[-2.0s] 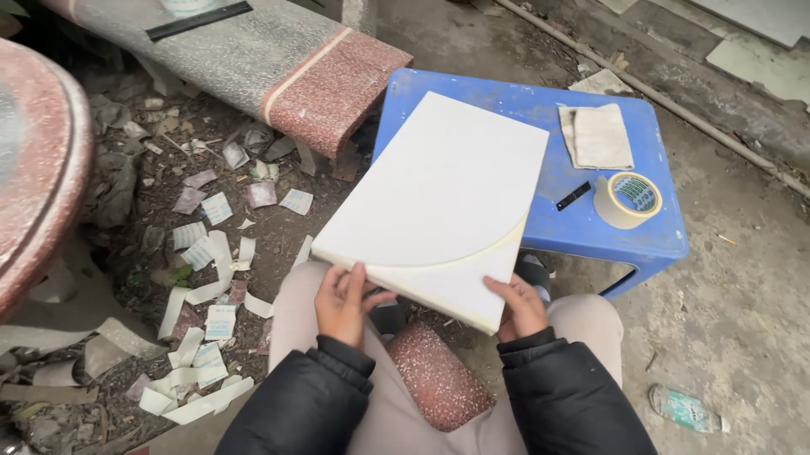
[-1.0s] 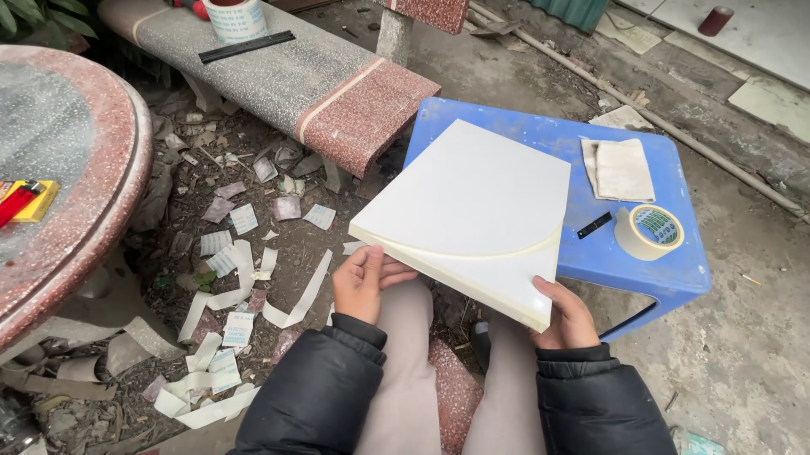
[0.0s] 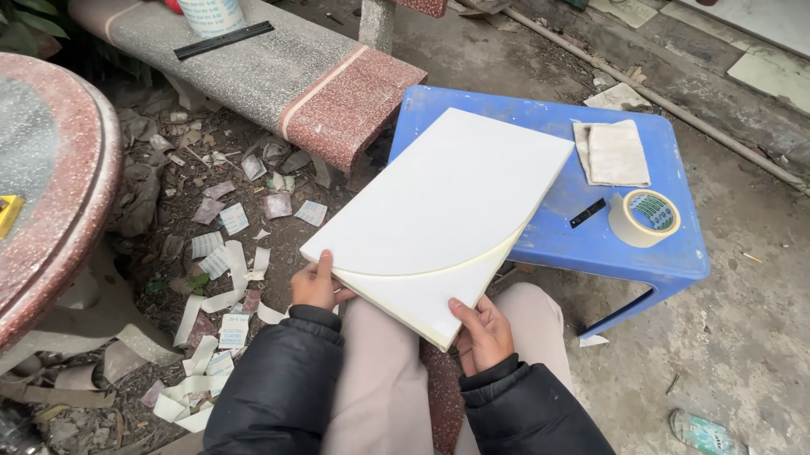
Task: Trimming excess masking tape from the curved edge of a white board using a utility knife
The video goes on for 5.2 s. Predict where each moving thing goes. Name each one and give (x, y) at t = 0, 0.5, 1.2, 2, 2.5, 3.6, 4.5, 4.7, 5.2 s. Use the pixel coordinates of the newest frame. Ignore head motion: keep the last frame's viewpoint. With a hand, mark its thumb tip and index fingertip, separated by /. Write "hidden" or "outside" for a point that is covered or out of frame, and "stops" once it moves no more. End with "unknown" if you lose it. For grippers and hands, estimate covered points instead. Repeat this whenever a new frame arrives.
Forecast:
white board with curved taped edge: (443, 219) (449, 232) (450, 225) (476, 242) (489, 236) stops
roll of cream masking tape: (644, 217) (644, 217) (642, 219) (660, 309) (561, 293) (546, 365) (556, 356) stops
left hand: (329, 251)/(338, 267) (337, 244)/(339, 248) (345, 255)/(358, 266) (385, 244)/(374, 234) (496, 294)/(463, 234) (358, 280)/(355, 283) (369, 283)/(360, 283) (367, 284)/(359, 284) (354, 273)/(344, 273)
right hand: (454, 302)/(454, 278) (451, 321)/(450, 302) (631, 237)/(636, 224) (659, 326)/(675, 318) (567, 329)/(576, 290) (518, 339)/(551, 366) (535, 335)/(556, 356) stops

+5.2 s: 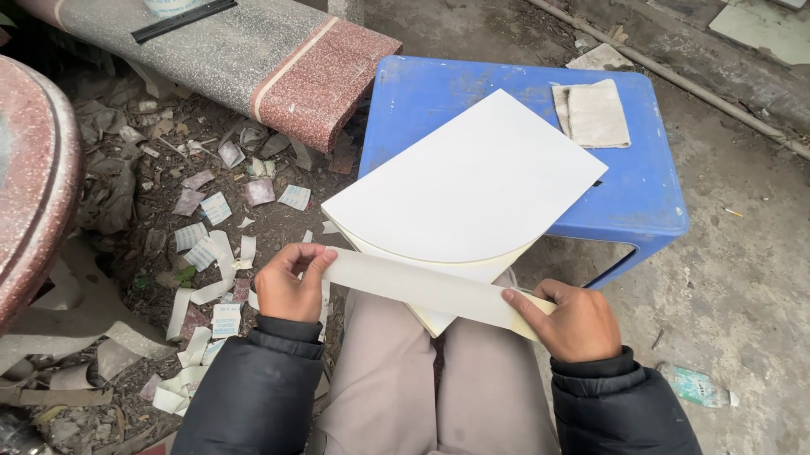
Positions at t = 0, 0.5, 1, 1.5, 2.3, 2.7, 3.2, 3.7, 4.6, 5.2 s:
roll of cream masking tape: (532, 315) (530, 305) (541, 276) (587, 275) (553, 308) (593, 290) (626, 198) stops
strip of masking tape: (415, 286) (406, 294) (420, 254) hidden hidden (457, 288) (418, 277) (482, 376) (463, 297) (475, 297)
left hand: (333, 251)/(323, 252) (320, 267)/(318, 264) (448, 313)/(404, 249) (540, 291)/(542, 274) (529, 309)/(529, 306) (467, 280)/(474, 282) (433, 284)/(440, 231) (501, 369)/(542, 289) (400, 313)/(394, 320) (415, 321)/(403, 335)
right hand: (517, 296)/(539, 318) (503, 312)/(529, 320) (509, 308)/(533, 313) (551, 299)/(571, 303) (538, 300)/(557, 317) (605, 271)/(605, 281) (612, 190)/(632, 179) (545, 313)/(544, 304) (524, 267)/(530, 274) (525, 250)/(531, 260)

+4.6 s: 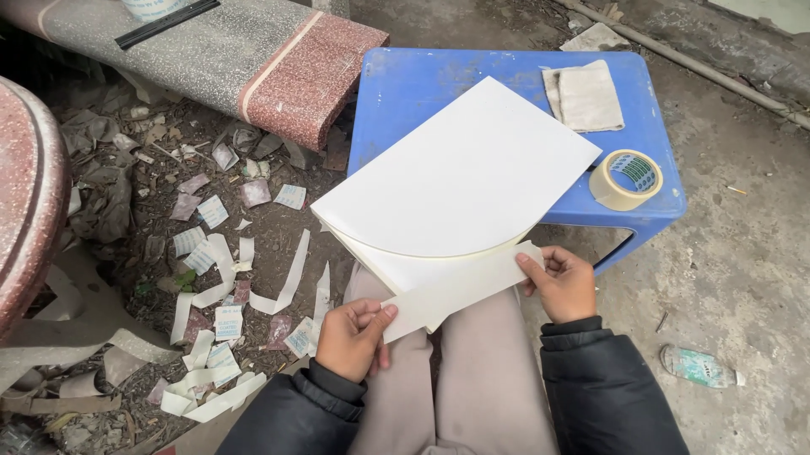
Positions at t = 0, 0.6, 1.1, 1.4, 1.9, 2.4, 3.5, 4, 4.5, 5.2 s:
strip of masking tape: (458, 289) (471, 289) (468, 284) (468, 284) (470, 287) (472, 287) (473, 285) (479, 281) stops
left hand: (395, 308)/(390, 315) (410, 316)/(400, 330) (401, 304)/(393, 312) (400, 302)/(393, 311) (403, 305)/(396, 317) (405, 313)/(398, 321) (413, 315)/(411, 317) (410, 316)/(439, 313) (434, 328)/(444, 315) (421, 316)/(437, 302)
right hand: (520, 256)/(526, 263) (520, 239)/(526, 248) (526, 243)/(528, 251) (525, 242)/(527, 251) (525, 241)/(526, 250) (529, 240)/(531, 248) (527, 238)/(528, 254) (531, 232)/(530, 248) stops

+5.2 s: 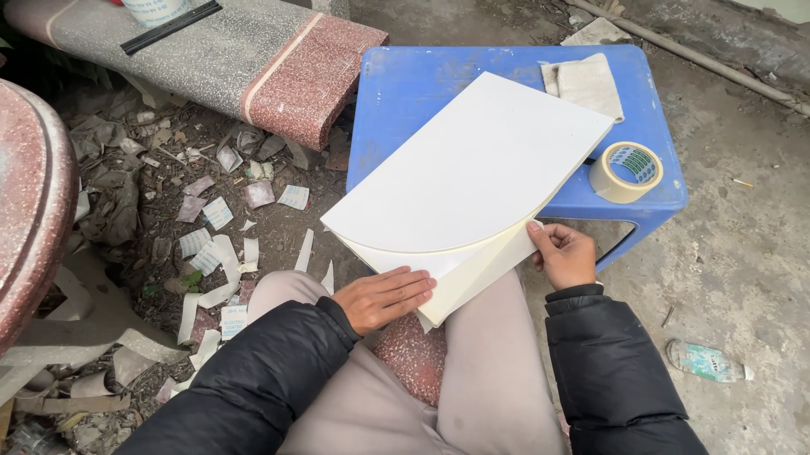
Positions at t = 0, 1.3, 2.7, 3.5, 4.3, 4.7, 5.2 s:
white board with curved taped edge: (464, 190) (465, 189) (461, 192) (468, 181) (471, 173) (472, 182) (472, 187)
strip of masking tape: (478, 273) (480, 271) (480, 270) (495, 247) (493, 237) (487, 249) (502, 262)
left hand: (418, 309)/(433, 295) (443, 315)/(448, 304) (450, 366)/(457, 282) (442, 288)/(454, 268) (430, 279)/(448, 259) (450, 293)/(458, 273) (462, 303)/(469, 287)
right hand: (532, 224)/(529, 238) (532, 221)/(528, 237) (528, 228)/(520, 241) (526, 228)/(554, 178) (508, 263)/(555, 186) (521, 215)/(558, 190) (553, 217)/(516, 189)

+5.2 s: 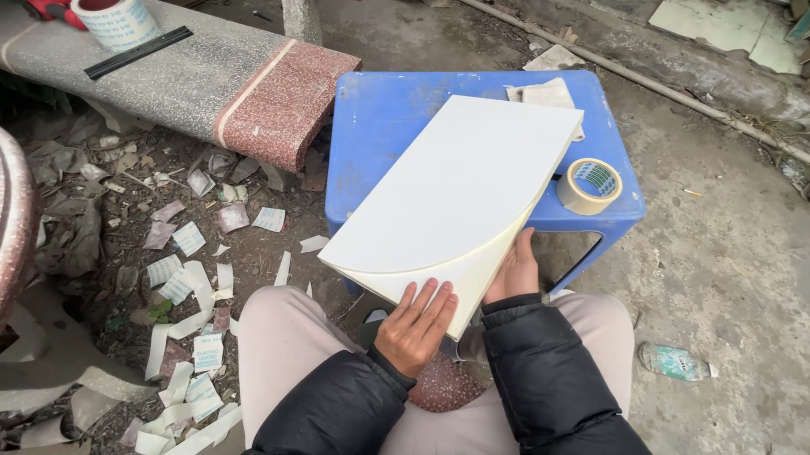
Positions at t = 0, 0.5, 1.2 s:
left hand: (449, 316)/(455, 299) (458, 321)/(470, 310) (450, 304)/(460, 290)
right hand: (531, 229)/(494, 204) (534, 230)/(502, 222) (518, 217)/(470, 215)

